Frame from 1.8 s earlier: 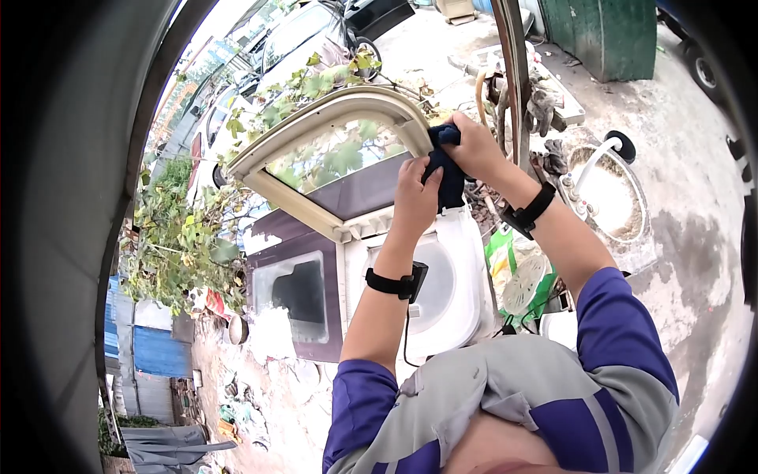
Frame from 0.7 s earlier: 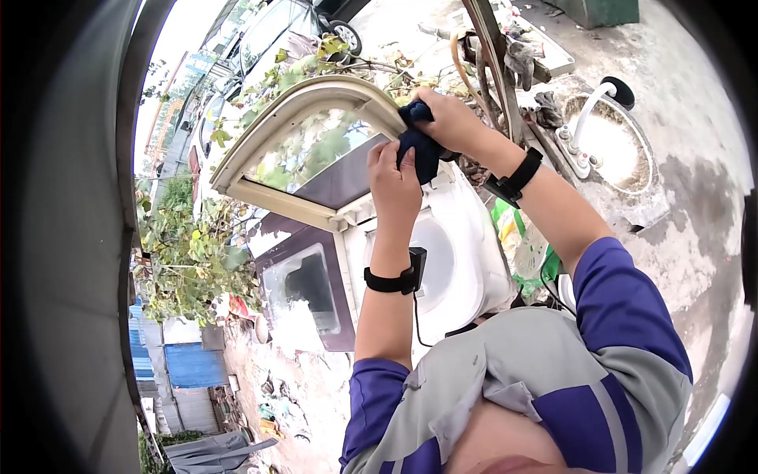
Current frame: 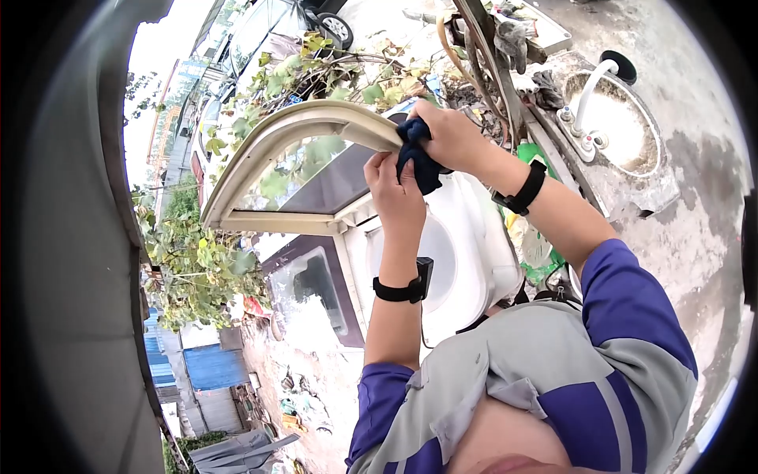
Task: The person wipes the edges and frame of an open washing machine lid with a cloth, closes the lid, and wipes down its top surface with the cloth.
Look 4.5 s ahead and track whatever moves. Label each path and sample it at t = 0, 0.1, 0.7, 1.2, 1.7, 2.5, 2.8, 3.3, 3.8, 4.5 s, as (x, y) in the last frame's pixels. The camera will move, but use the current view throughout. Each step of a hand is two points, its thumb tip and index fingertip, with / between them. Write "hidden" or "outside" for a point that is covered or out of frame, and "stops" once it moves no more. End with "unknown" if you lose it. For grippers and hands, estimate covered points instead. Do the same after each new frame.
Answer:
dark blue cloth: (417, 154) (399, 141) (453, 173) (424, 152) (415, 147) (323, 117) (307, 121) (245, 128) (294, 96) (286, 153)
beige-framed washing machine lid with window: (310, 168) (310, 168) (310, 168) (310, 168) (310, 168) (310, 168) (310, 168) (298, 178) (308, 162) (305, 189)
left hand: (409, 161)/(400, 154) (391, 150)/(380, 144) (443, 175)/(434, 169) (403, 155)/(395, 152) (402, 148)/(394, 156) (323, 135)/(304, 128) (310, 135)/(300, 123) (254, 165)/(235, 154) (274, 136)/(240, 130) (284, 190)/(234, 175)
right hand: (417, 133)/(417, 118) (400, 117)/(398, 100) (447, 162)/(452, 146) (426, 171)/(411, 128) (414, 148)/(414, 132) (319, 112)/(312, 77) (305, 147)/(268, 97) (255, 133)/(208, 103) (279, 107)/(281, 64) (285, 187)/(253, 117)

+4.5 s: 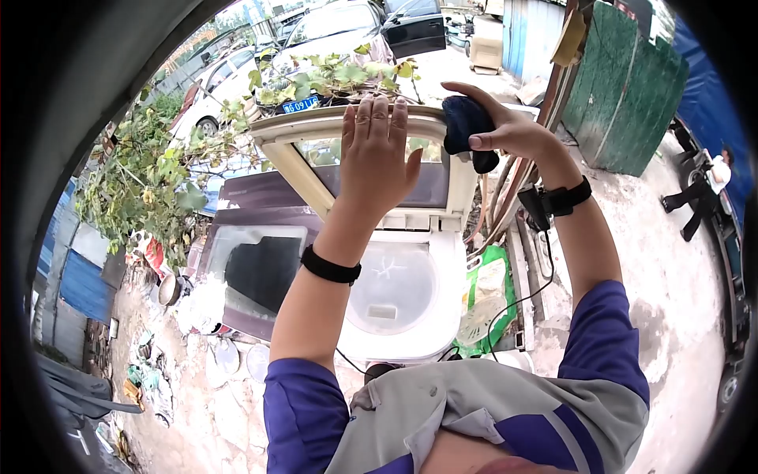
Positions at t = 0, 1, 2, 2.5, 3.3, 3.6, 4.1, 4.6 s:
dark blue cloth: (467, 127) (475, 139) (458, 134) (481, 168) (458, 136) (489, 180) (505, 192) (492, 200)
left hand: (416, 145)/(402, 100) (406, 157)/(402, 107) (415, 159)/(406, 107) (413, 159)/(407, 106) (414, 164)/(410, 111) (411, 169)/(407, 112) (408, 175)/(408, 119) (407, 182)/(403, 126)
right hand: (472, 144)/(444, 85) (479, 88)/(467, 97) (454, 125)/(445, 110) (477, 160)/(469, 136) (460, 130)/(454, 104) (486, 174)/(484, 156) (488, 145)/(480, 133) (484, 170)/(482, 141)

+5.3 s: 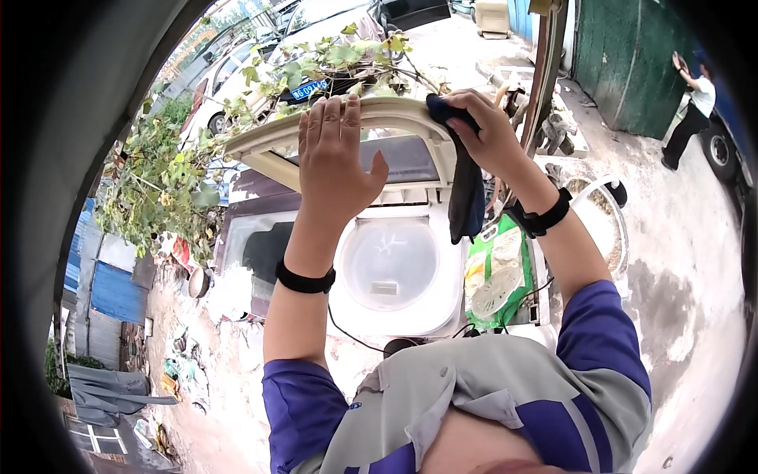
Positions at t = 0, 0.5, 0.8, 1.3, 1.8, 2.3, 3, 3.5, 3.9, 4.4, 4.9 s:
dark blue cloth: (464, 166) (457, 150) (446, 158) (415, 128) (413, 136) (372, 87) (398, 118) (332, 124) (422, 121) (361, 120) (422, 121)
beige-framed washing machine lid with window: (355, 154) (341, 161) (341, 173) (334, 174) (329, 176) (326, 182) (330, 174) (336, 168) (331, 172) (335, 168) (330, 177)
left hand: (374, 150)/(355, 96) (377, 144)/(355, 90) (367, 140)/(336, 94) (331, 141)/(285, 109) (329, 149)/(281, 119) (325, 168)/(274, 128) (317, 165)/(277, 127) (316, 163)/(279, 123) (317, 164)/(278, 125) (317, 161)/(278, 124) (317, 162)/(277, 131)
right hand: (451, 118)/(446, 101) (427, 101)/(415, 86) (372, 97)/(362, 82) (397, 101)/(388, 87) (315, 119)/(305, 108) (348, 56)/(342, 52) (409, 127)/(370, 104) (351, 124)/(321, 115) (437, 123)/(410, 110) (383, 126)/(354, 113) (429, 130)/(419, 114)

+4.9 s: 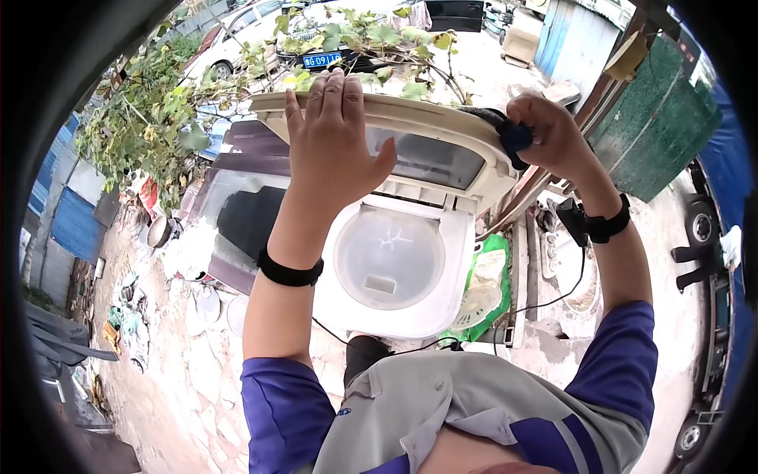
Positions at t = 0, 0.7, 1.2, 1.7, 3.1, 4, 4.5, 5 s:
dark blue cloth: (509, 134) (481, 123) (512, 137) (388, 99) (253, 101) (290, 104) (274, 74) (346, 89)
beige-framed washing machine lid with window: (397, 154) (398, 152) (399, 153) (384, 143) (360, 148) (375, 146) (383, 148) (389, 146)
left hand: (384, 133)/(353, 81) (379, 130)/(353, 79) (384, 130)/(353, 76) (383, 126)/(348, 74) (252, 113)/(239, 92) (280, 127)/(246, 98) (292, 118)/(244, 94) (294, 111)/(250, 88)
right hand: (511, 145)/(509, 126) (493, 138)/(482, 113) (517, 147)/(515, 128) (407, 102)/(390, 81) (260, 101)/(251, 91) (304, 95)/(290, 91) (265, 53)/(257, 47) (362, 95)/(365, 88)

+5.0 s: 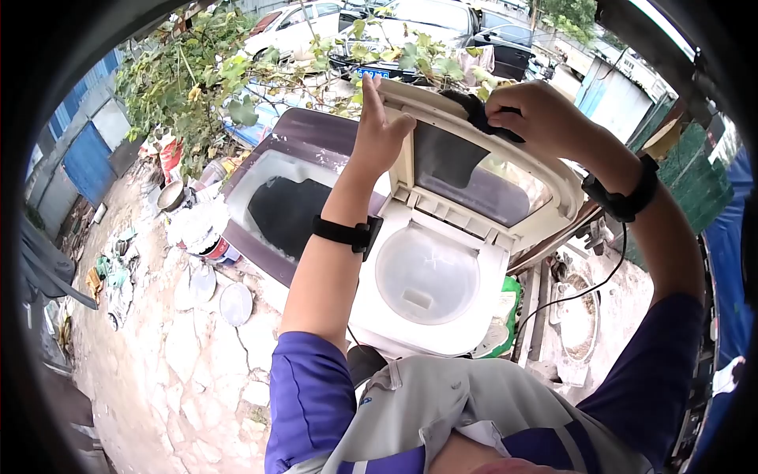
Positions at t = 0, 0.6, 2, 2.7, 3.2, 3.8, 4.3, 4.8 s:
dark blue cloth: (476, 114) (408, 92) (580, 193) (582, 226) (544, 178) (523, 158) (532, 155) (475, 123)
beige-framed washing machine lid with window: (474, 172) (474, 166) (485, 159) (492, 152) (484, 147) stops
left hand: (413, 114)/(365, 76) (401, 117)/(369, 79) (501, 127)/(509, 86) (541, 160)/(539, 125) (514, 210)/(514, 190) (509, 146)/(522, 119) (530, 159)/(537, 135) (470, 126)/(477, 104)
right hand: (490, 124)/(491, 118) (414, 90)/(412, 77) (583, 195)/(589, 187) (602, 183)/(604, 166) (583, 167)/(586, 147) (560, 158)/(557, 145) (555, 160)/(558, 132) (496, 125)/(491, 96)

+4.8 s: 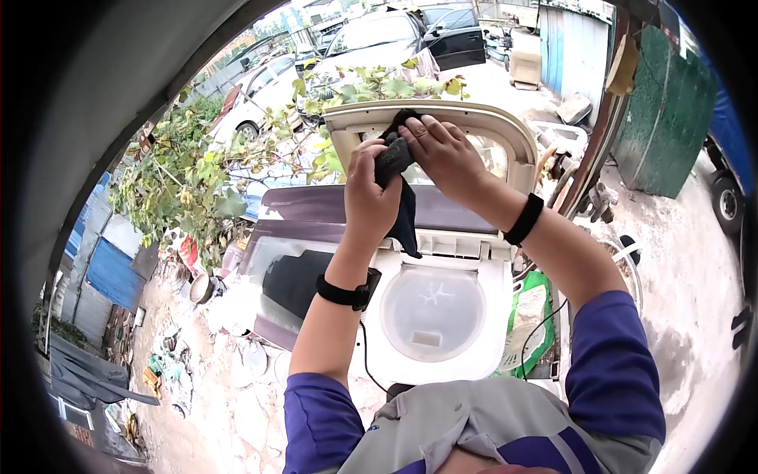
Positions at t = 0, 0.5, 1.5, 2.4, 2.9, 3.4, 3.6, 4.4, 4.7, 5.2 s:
dark blue cloth: (397, 166) (486, 153) (447, 182) (466, 161) (486, 163) (423, 154) (379, 152) (456, 150) (385, 155) (361, 158)
left hand: (391, 173)/(386, 149) (482, 167)/(490, 130) (433, 159)/(439, 134) (434, 154)/(450, 135) (471, 153)/(481, 129) (399, 147)/(406, 117) (367, 141)/(364, 119) (437, 151)/(444, 120) (368, 147)/(365, 119) (350, 151)/(337, 122)
right hand: (425, 153)/(404, 127) (518, 157)/(511, 135) (470, 150)/(460, 141) (491, 201)/(477, 175) (511, 169)/(494, 142) (445, 155)/(428, 124) (397, 150)/(382, 124) (476, 152)/(462, 125) (396, 146)/(382, 122) (370, 146)/(351, 126)

